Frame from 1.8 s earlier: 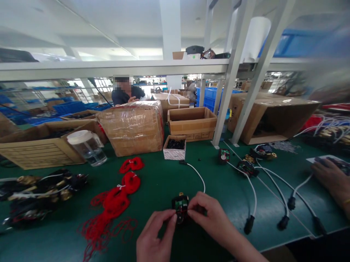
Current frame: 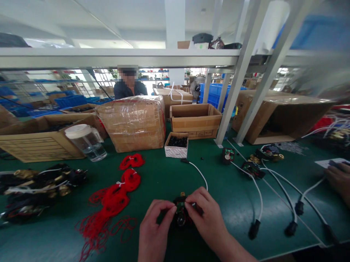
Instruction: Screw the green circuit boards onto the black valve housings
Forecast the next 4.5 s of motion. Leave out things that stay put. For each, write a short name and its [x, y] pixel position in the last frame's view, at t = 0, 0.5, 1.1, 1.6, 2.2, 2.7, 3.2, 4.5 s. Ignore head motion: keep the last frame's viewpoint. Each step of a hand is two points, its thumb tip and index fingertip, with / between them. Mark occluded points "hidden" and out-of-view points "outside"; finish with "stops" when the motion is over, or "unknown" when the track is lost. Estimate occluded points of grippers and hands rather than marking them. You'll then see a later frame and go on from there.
left hand: [174, 206]/[174, 209] [175, 204]/[173, 208] [176, 203]/[172, 205] [177, 202]/[173, 204] [178, 200]/[175, 204] [176, 201]/[176, 202] [172, 200]/[176, 202] [178, 202]/[176, 202]
right hand: [188, 203]/[186, 208] [188, 202]/[186, 205] [190, 202]/[187, 203] [190, 200]/[186, 200] [189, 199]/[187, 200] [188, 199]/[187, 200] [188, 200]/[187, 200] [193, 211]/[185, 199]

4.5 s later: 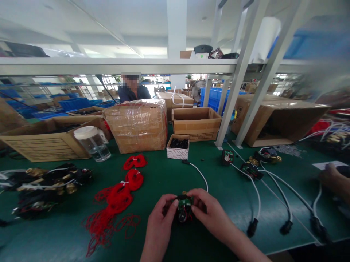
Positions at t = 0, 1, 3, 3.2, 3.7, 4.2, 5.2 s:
small black plastic part: hidden hidden [184, 149] [194, 193] [194, 206] [189, 208] [187, 208]
left hand: [180, 199]/[178, 200] [179, 220]/[177, 201] [181, 222]/[178, 196] stops
right hand: [194, 209]/[187, 197] [193, 221]/[185, 198] [184, 150]/[183, 152] [193, 191]/[192, 191] [195, 213]/[193, 202] [190, 211]/[190, 211] [189, 211]/[187, 215]

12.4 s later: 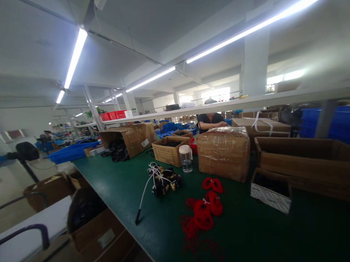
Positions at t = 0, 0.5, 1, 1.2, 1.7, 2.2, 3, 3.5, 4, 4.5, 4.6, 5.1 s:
black valve housing with green board and white cable: hidden hidden [278, 260] outside outside outside [285, 259] stops
thin red rubber ring: hidden hidden hidden hidden hidden hidden hidden [208, 229] [249, 243] outside outside outside

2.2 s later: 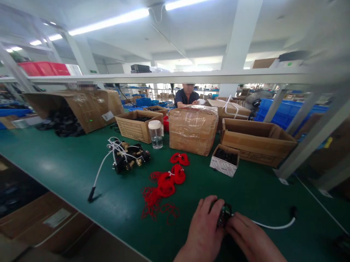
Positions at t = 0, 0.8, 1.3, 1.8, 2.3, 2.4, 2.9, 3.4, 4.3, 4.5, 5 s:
thin red rubber ring: hidden hidden [163, 201] [198, 208] [221, 224] [223, 225] [226, 220] [224, 213] hidden hidden hidden
left hand: [219, 228]/[226, 202] [164, 208]/[167, 215] [169, 183]/[165, 191] [201, 194]/[197, 203] [219, 222]/[221, 209] [220, 233]/[224, 218] [217, 217]/[224, 214] [216, 207]/[222, 210] [217, 200]/[223, 203] [217, 201]/[223, 203] [216, 200]/[219, 199]
right hand: [229, 228]/[222, 230] [241, 228]/[236, 228] [217, 218]/[214, 226] [212, 218]/[203, 194] [226, 227]/[224, 224] [231, 235]/[230, 232] [234, 223]/[233, 225] [231, 213]/[230, 214] [232, 207]/[229, 209] stops

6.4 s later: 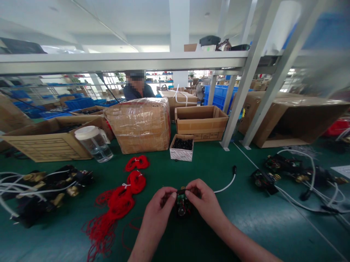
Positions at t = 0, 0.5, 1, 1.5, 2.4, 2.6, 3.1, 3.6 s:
left hand: [176, 194]/[177, 193] [177, 193]/[178, 196] [176, 193]/[177, 194] [177, 206]/[177, 192] [181, 216]/[177, 193] [185, 212]/[178, 192] [179, 222]/[172, 189] [179, 223]/[176, 190]
right hand: [188, 192]/[187, 192] [187, 192]/[187, 192] [187, 193]/[186, 192] [193, 201]/[186, 191] [193, 212]/[184, 193] [193, 212]/[183, 193] [194, 151]/[192, 151] [178, 146]/[179, 143]

